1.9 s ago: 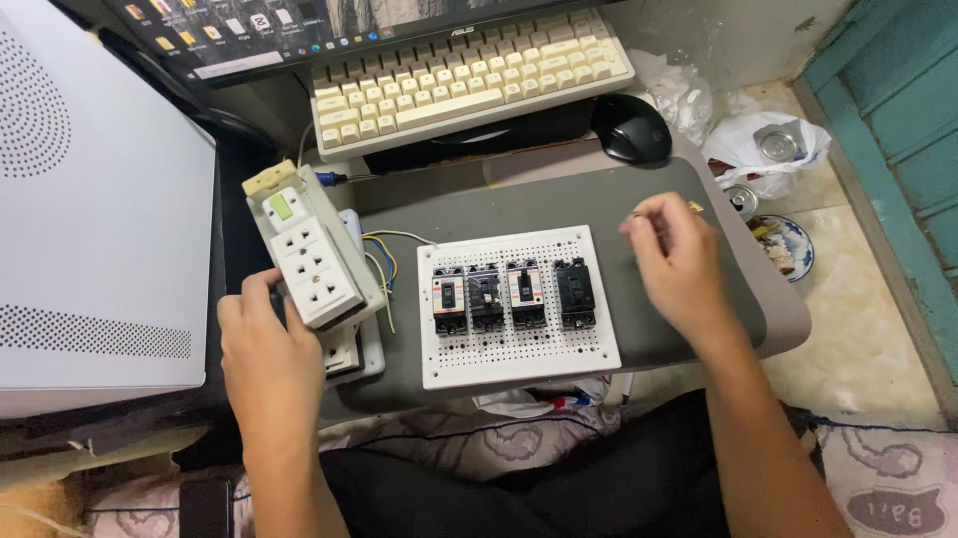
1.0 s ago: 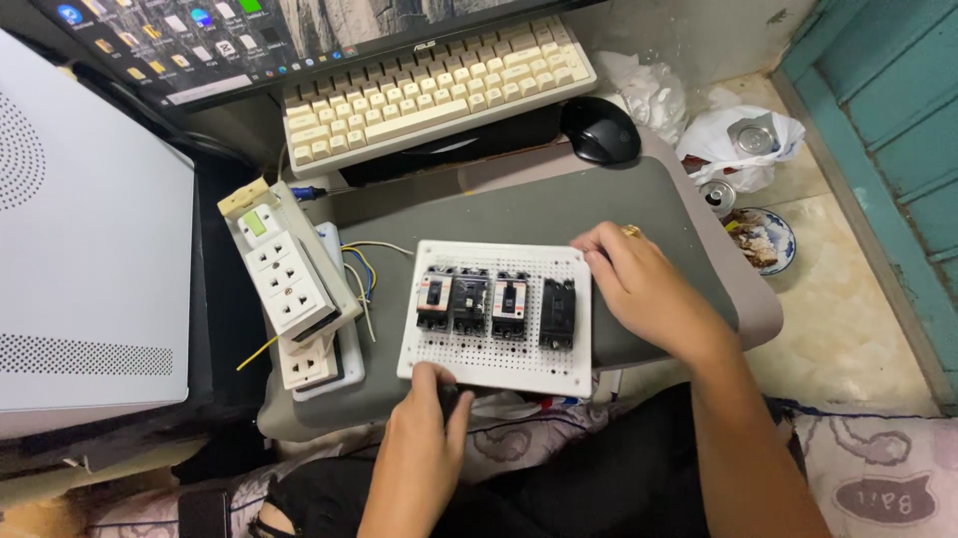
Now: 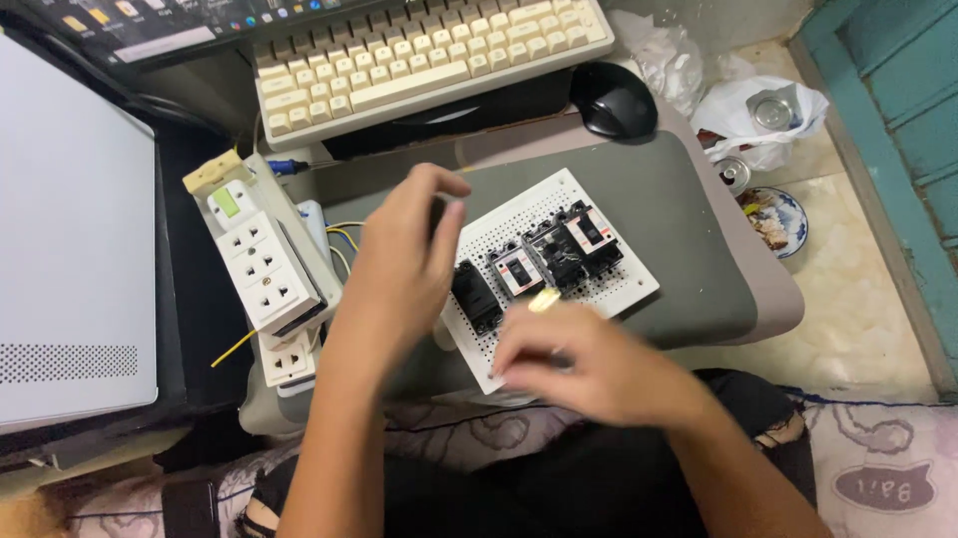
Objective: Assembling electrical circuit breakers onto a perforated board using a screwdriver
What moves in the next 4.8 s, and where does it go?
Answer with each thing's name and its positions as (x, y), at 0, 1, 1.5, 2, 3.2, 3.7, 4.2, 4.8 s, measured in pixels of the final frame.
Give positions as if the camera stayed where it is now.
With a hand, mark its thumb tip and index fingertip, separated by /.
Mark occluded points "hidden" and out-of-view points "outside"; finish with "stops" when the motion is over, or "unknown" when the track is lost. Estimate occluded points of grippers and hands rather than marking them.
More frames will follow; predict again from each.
white perforated board with circuit breakers: (536, 278) (521, 288) (548, 315) (555, 313) (576, 334) (576, 333) (572, 333) (567, 333)
black-handled screwdriver: (437, 217) (404, 303) (427, 307) (426, 298) (454, 297) (464, 284) (474, 278) (467, 297)
left hand: (456, 205)/(461, 201) (427, 292)/(422, 278) (451, 307)/(441, 289) (442, 300)/(434, 285) (476, 292)/(469, 269) (499, 292)/(455, 267) (468, 297)/(469, 276) (491, 308)/(466, 281)
right hand: (498, 378)/(501, 381) (531, 335)/(501, 244) (558, 369)/(530, 281) (559, 362)/(535, 288) (530, 399)/(506, 313) (528, 399)/(522, 309) (509, 405)/(511, 302) (493, 315)/(500, 300)

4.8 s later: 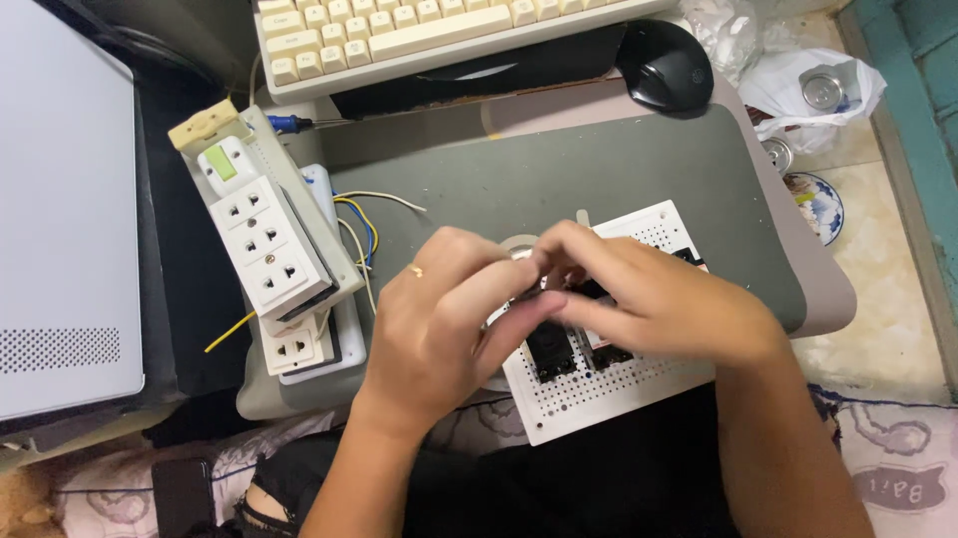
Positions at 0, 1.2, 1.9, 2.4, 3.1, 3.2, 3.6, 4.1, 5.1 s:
black-handled screwdriver: (527, 284) (484, 269) (517, 331) (527, 362) (518, 363) (516, 358) (562, 383) (595, 365) (616, 385)
left hand: (552, 298)/(530, 266) (546, 322)/(560, 284) (558, 368)/(560, 357) (524, 376)/(558, 374) (541, 389)/(544, 390) (550, 386)/(560, 374) (601, 392)/(591, 340) (604, 393)/(588, 362) (637, 419)/(649, 412)
right hand: (541, 301)/(545, 284) (551, 313)/(581, 265) (580, 384)/(540, 297) (582, 378)/(554, 314) (583, 388)/(549, 317) (582, 387)/(547, 319) (584, 389)/(542, 305) (562, 392)/(539, 315) (586, 357)/(543, 316)

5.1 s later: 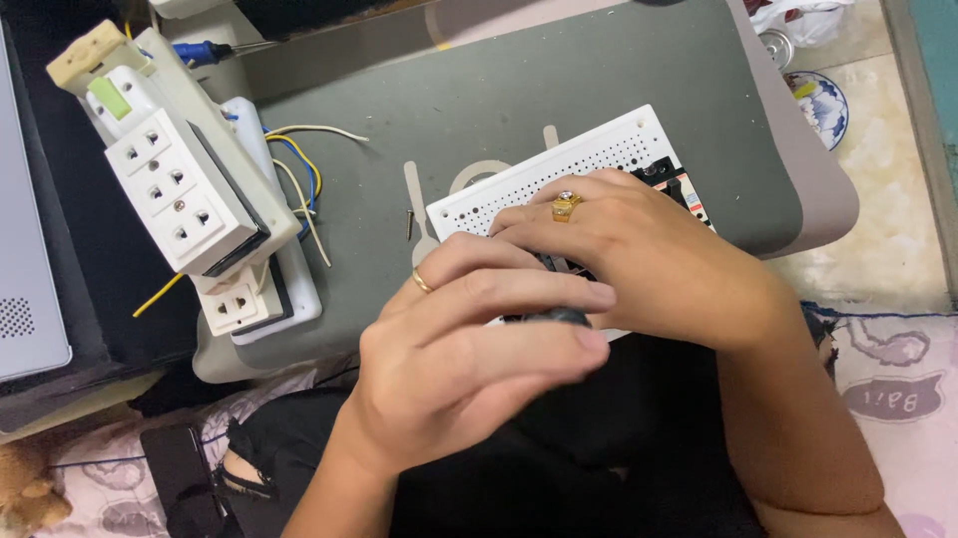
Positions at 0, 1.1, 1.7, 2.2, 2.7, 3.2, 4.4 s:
black-handled screwdriver: (557, 317) (553, 319) (571, 328) (551, 327) (544, 329) (550, 338) (469, 466)
left hand: (582, 355)/(595, 345) (554, 353)/(572, 343) (540, 350)/(580, 356) (563, 362)/(577, 349) (558, 364)/(570, 356) (545, 372)/(573, 364) (498, 466)/(538, 474)
right hand: (552, 292)/(500, 250) (554, 310)/(508, 260) (542, 294)/(500, 259) (534, 316)/(501, 264) (535, 310)/(509, 261) (539, 308)/(500, 253) (560, 334)/(503, 238)

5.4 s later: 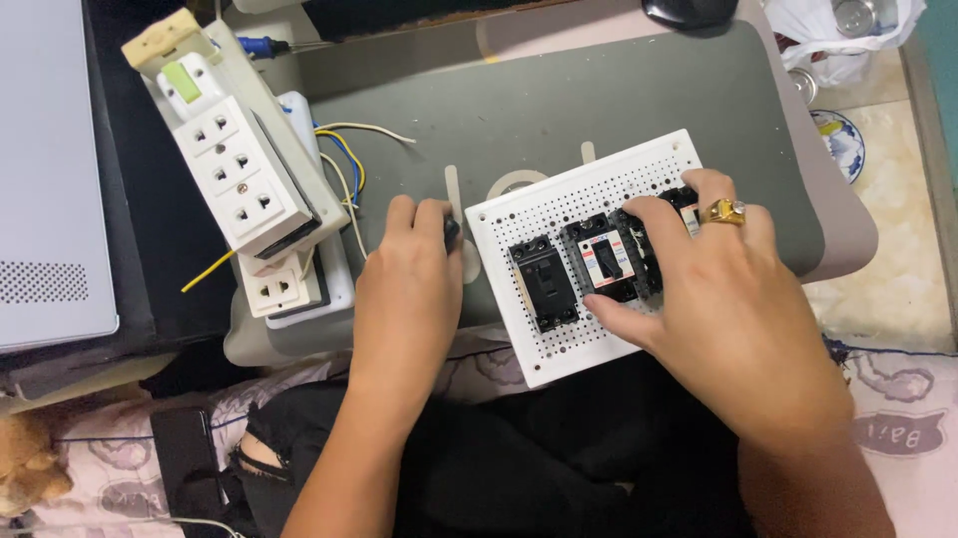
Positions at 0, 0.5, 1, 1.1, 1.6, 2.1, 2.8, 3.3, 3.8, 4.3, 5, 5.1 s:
white perforated board with circuit breakers: (608, 259) (589, 227) (568, 194) (565, 194) (547, 231) (544, 225) stops
black-handled screwdriver: (451, 233) (431, 232) (464, 277) (476, 285) (558, 346) (538, 288) (589, 277) (564, 276) (602, 244) (609, 235) hidden hidden
small metal screw: hidden hidden (488, 276) (505, 287) (595, 349) (605, 273) (623, 264) (613, 264) (613, 264) hidden hidden hidden
left hand: (456, 251)/(444, 232) (442, 238)/(428, 238) (475, 298)/(472, 290) (490, 308)/(489, 294) (572, 359)/(574, 355) (580, 276)/(593, 274) (616, 256)/(618, 251) (597, 262)/(587, 260) (661, 241)/(612, 211) (666, 228)/(630, 203) (714, 256)/(729, 228) (690, 235)/(730, 227)
right hand: (597, 308)/(641, 221) (606, 270)/(579, 199) (614, 209)/(594, 113) (615, 201)/(581, 127) (582, 183)/(517, 152) (617, 290)/(608, 170) (620, 280)/(621, 186) (617, 283)/(623, 189) (614, 288)/(622, 199) (615, 291)/(623, 199) (589, 260)/(593, 198) (592, 268)/(596, 198)

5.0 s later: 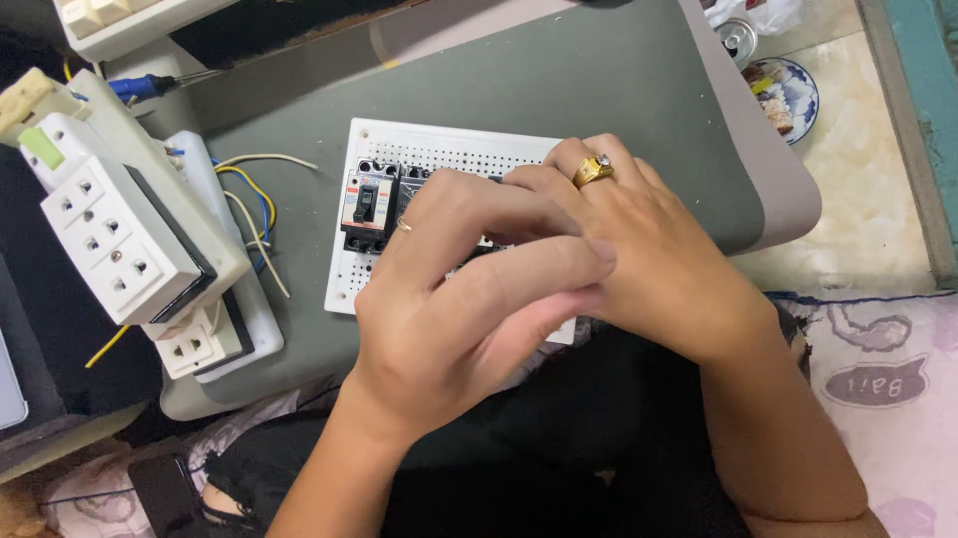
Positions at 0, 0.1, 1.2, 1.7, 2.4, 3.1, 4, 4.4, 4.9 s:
left hand: (579, 283)/(598, 247) (549, 264)/(596, 247) (584, 292)/(585, 263) (575, 297)/(610, 277) (564, 301)/(619, 277) (579, 287)/(617, 274) (573, 283)/(615, 271) (551, 288)/(601, 267) (559, 302)/(603, 274)
right hand: (512, 267)/(510, 199) (520, 273)/(514, 198) (525, 262)/(513, 191) (536, 253)/(514, 199) (525, 259)/(517, 205) (531, 255)/(519, 206) (537, 261)/(519, 210) (522, 274)/(513, 212) (529, 266)/(512, 203)

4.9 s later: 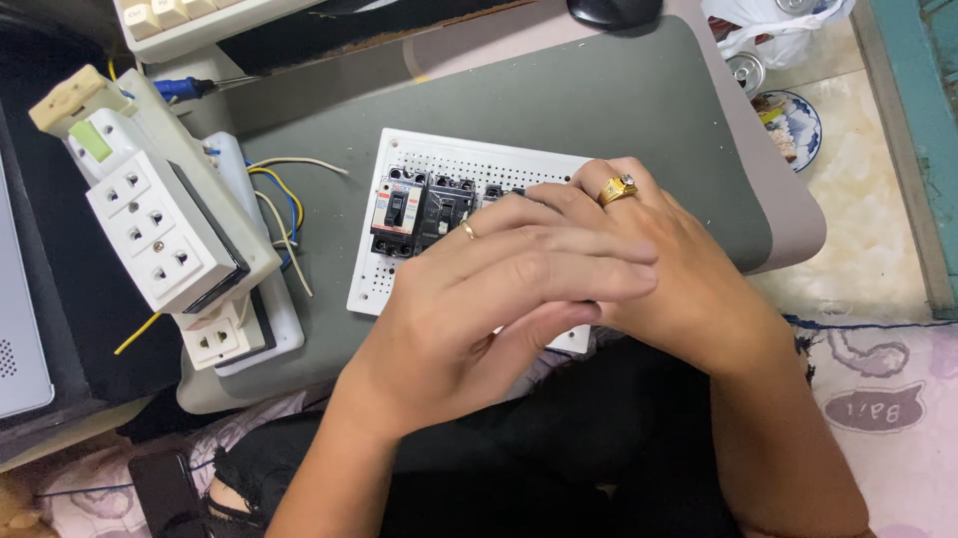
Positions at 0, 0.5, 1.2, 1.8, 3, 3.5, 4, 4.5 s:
white perforated board with circuit breakers: (484, 238) (484, 237) (483, 238) (482, 238) (483, 238) (481, 239) (465, 261) (489, 223)
black-handled screwdriver: hidden hidden hidden hidden hidden hidden (226, 378) (224, 290)
left hand: (596, 300)/(637, 277) (613, 316)/(644, 289) (591, 301)/(637, 301) (611, 305)/(623, 285) (616, 298)/(657, 266) (516, 271)/(545, 218) (226, 401)/(176, 348) (238, 276)/(210, 227)
right hand: (549, 274)/(535, 214) (554, 268)/(541, 229) (545, 279)/(546, 230) (554, 273)/(537, 227) (554, 266)/(542, 232) (568, 296)/(521, 204) (482, 379)/(525, 297) (437, 300)/(463, 231)

